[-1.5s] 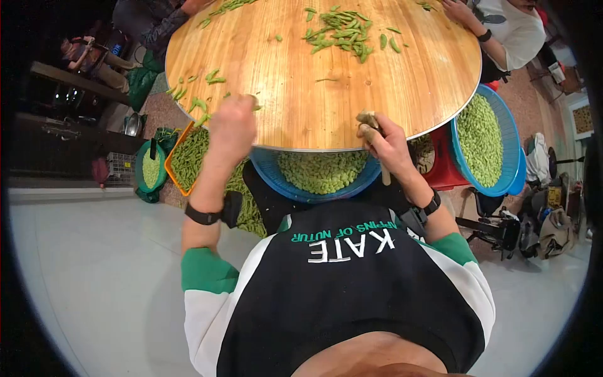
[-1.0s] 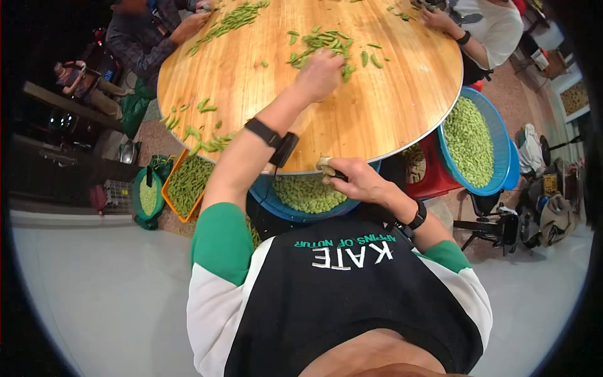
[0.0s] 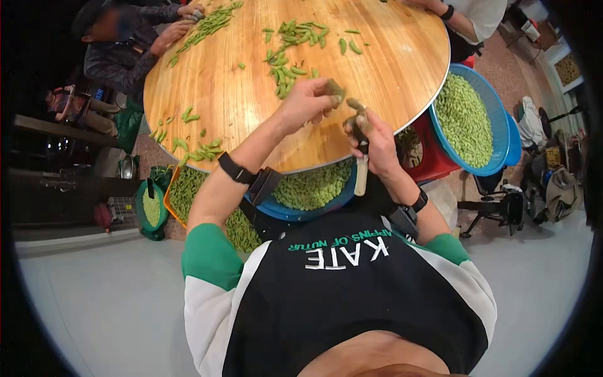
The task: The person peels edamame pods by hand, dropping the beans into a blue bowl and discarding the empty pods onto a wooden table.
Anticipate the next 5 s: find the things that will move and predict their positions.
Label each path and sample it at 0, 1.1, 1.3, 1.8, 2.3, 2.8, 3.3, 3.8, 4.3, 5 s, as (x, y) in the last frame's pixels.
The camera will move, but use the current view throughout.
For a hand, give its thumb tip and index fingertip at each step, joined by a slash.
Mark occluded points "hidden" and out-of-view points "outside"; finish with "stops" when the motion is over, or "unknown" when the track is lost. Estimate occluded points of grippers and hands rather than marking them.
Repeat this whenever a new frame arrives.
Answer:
small knife with cream handle: (363, 158) (348, 184) (351, 185) (354, 186) (333, 168) (337, 173) (359, 171) (359, 170) (353, 176) (344, 176)
green edamame pod: (335, 97) (318, 141) (320, 143) (318, 159) (308, 171) hidden hidden hidden hidden hidden
green edamame pod: hidden hidden hidden hidden hidden hidden (308, 94) (320, 99) (323, 135) (313, 135)
left hand: (339, 98)/(340, 97) (314, 149)/(313, 143) (317, 152)/(319, 148) (311, 157)/(314, 157) (302, 178)/(301, 180) (251, 114)/(252, 107) (301, 100)/(301, 94) (312, 107)/(314, 98) (322, 141)/(322, 135) (310, 142)/(313, 141)
right hand: (361, 118)/(349, 106) (332, 152)/(317, 146) (333, 154)/(319, 150) (333, 165)/(315, 157) (319, 176)/(314, 166) (328, 180)/(314, 164) (347, 135)/(332, 126) (350, 130)/(339, 122) (339, 140)/(328, 140) (327, 145)/(315, 143)

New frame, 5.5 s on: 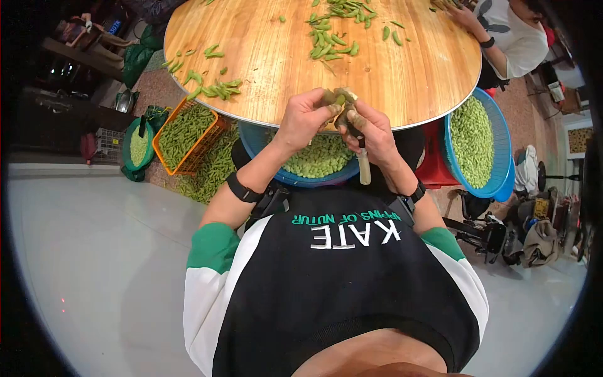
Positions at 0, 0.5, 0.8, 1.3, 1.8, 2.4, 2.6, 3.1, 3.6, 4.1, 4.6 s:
small knife with cream handle: (362, 149) (364, 149) (360, 150) (353, 154) (350, 153) (357, 159) (357, 160) (354, 166) (356, 166) (349, 167) (346, 159)
green edamame pod: (339, 101) (336, 104) (323, 119) (323, 121) (325, 120) (320, 130) (309, 114) (324, 120) (330, 125) (319, 120) (320, 116)
left hand: (337, 108)/(339, 110) (330, 107)/(335, 103) (321, 111)/(329, 107) (314, 113)/(325, 108) (314, 120)/(320, 119) (311, 123)/(315, 115) (305, 122)/(308, 119) (320, 129)/(320, 129) (318, 129)/(323, 128) (309, 130)/(308, 125) (311, 116)/(315, 115)
right hand: (353, 111)/(340, 108) (352, 114)/(338, 111) (343, 126)/(328, 116) (341, 115)/(334, 115) (329, 123)/(324, 123) (334, 140)/(327, 133) (333, 136)/(322, 119) (337, 133)/(322, 132) (340, 135)/(327, 135) (329, 127)/(320, 129) (329, 126)/(320, 122)

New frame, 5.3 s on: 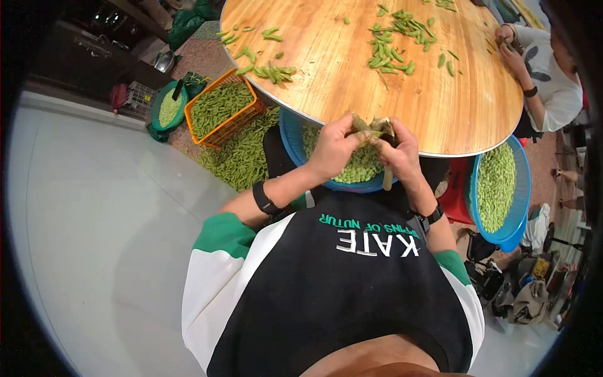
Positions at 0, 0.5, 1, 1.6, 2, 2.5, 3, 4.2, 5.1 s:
small knife with cream handle: (389, 165) (384, 158) (383, 139) (384, 140) (371, 155) (404, 158) (401, 158) (394, 171) (394, 169)
pile of empty edamame pods: (261, 65) (261, 65) (261, 65) (261, 65) (250, 57) hidden hidden hidden hidden
green edamame pod: (371, 133) (374, 128) (366, 126) (341, 105) hidden hidden hidden hidden hidden
green edamame pod: hidden hidden hidden hidden hidden hidden (376, 53) (386, 117) (387, 117)
left hand: (366, 133)/(366, 135) (366, 129)/(364, 129) (361, 122)/(360, 124) (338, 106)/(338, 101) (294, 48)/(296, 43) (259, 36)/(257, 31) (372, 62)/(372, 57) (382, 123)/(381, 119) (379, 123)/(379, 117)
right hand: (372, 141)/(374, 132) (377, 135)/(376, 123) (370, 131)/(379, 122) (371, 141)/(371, 133) (366, 162)/(363, 149) (410, 123)/(400, 112) (403, 120)/(394, 110) (397, 129)/(386, 124) (394, 131)/(382, 123)

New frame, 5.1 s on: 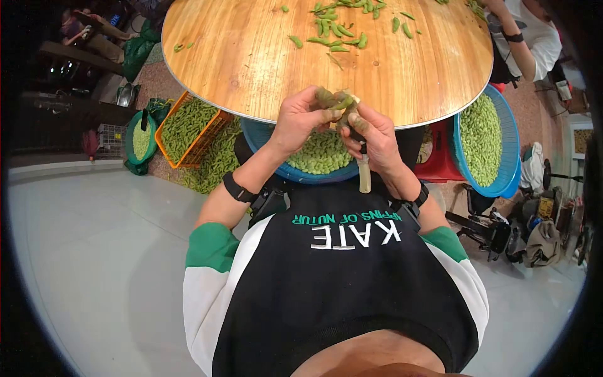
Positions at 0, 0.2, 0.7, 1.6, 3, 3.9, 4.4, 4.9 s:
small knife with cream handle: (364, 156) (367, 159) (367, 162) (352, 128) (354, 138) (373, 144) (367, 154) (372, 162)
green edamame pod: (343, 103) (341, 107) (341, 105) (339, 124) (291, 127) hidden hidden hidden
green edamame pod: hidden hidden hidden hidden hidden (348, 74) (348, 97) (348, 108)
left hand: (337, 111)/(335, 104) (330, 111)/(336, 106) (330, 113)/(329, 105) (332, 132)/(324, 131) (285, 131)/(287, 125) (338, 76)/(343, 79) (337, 101)/(342, 101) (331, 103)/(345, 102)
right hand: (354, 116)/(340, 110) (355, 114)/(341, 114) (358, 114)/(339, 104) (342, 126)/(342, 109) (345, 142)/(347, 133) (373, 99)/(358, 83) (363, 113)/(346, 102) (367, 113)/(345, 103)

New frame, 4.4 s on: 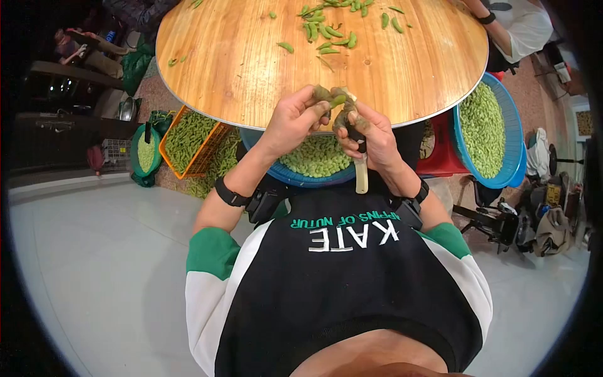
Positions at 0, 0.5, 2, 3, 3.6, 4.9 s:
small knife with cream handle: (361, 156) (366, 164) (360, 158) (361, 168) (364, 167) (366, 136)
green edamame pod: (337, 100) (338, 112) (337, 126) (329, 124) (333, 139) hidden
left hand: (327, 105)/(332, 104) (321, 108)/(334, 105) (336, 139)/(339, 121) (326, 128)/(329, 127) (325, 136)/(337, 133) (187, 108)/(180, 112)
right hand: (353, 115)/(336, 105) (358, 115)/(335, 107) (345, 118)/(341, 118) (344, 136)/(326, 125) (351, 139)/(330, 136) (343, 135)/(345, 126)

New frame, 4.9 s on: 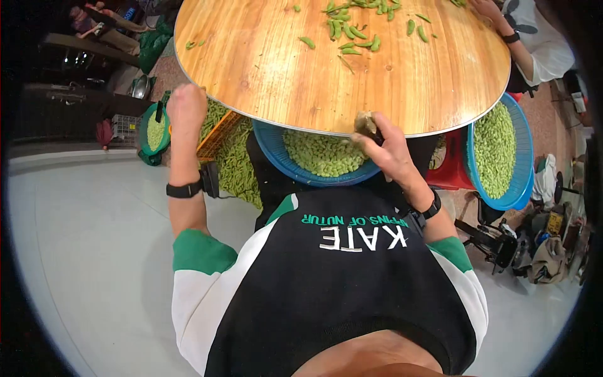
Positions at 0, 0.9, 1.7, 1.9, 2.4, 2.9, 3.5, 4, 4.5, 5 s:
small knife with cream handle: (380, 143) (376, 150) (374, 166) (377, 172) (375, 173) (374, 164) (367, 127) (381, 164) (381, 159) (375, 158)
green edamame pod: (308, 42) (337, 73) (352, 113) (353, 120) (352, 112) (347, 112) (343, 129) hidden hidden hidden
green edamame pod: (351, 52) (351, 52) (351, 52) (351, 52) (351, 52) (351, 52) (351, 52) (351, 52) (345, 45) (325, 66)
left hand: (201, 94)/(193, 98) (340, 74)/(337, 79) (345, 104)/(350, 109) (345, 108)/(356, 111) (342, 116)/(338, 116) (343, 105)/(346, 113) (333, 131)/(335, 125) (332, 65)/(333, 58) (335, 53)/(337, 50) (319, 69)/(315, 67)
right hand: (357, 140)/(359, 131) (371, 109)/(360, 90) (368, 121)/(352, 108) (372, 127)/(354, 113) (372, 120)/(351, 104) (364, 120)/(351, 104) (355, 124)/(362, 115) (367, 129)/(353, 118) (375, 116)/(363, 104) (369, 110)/(354, 98)

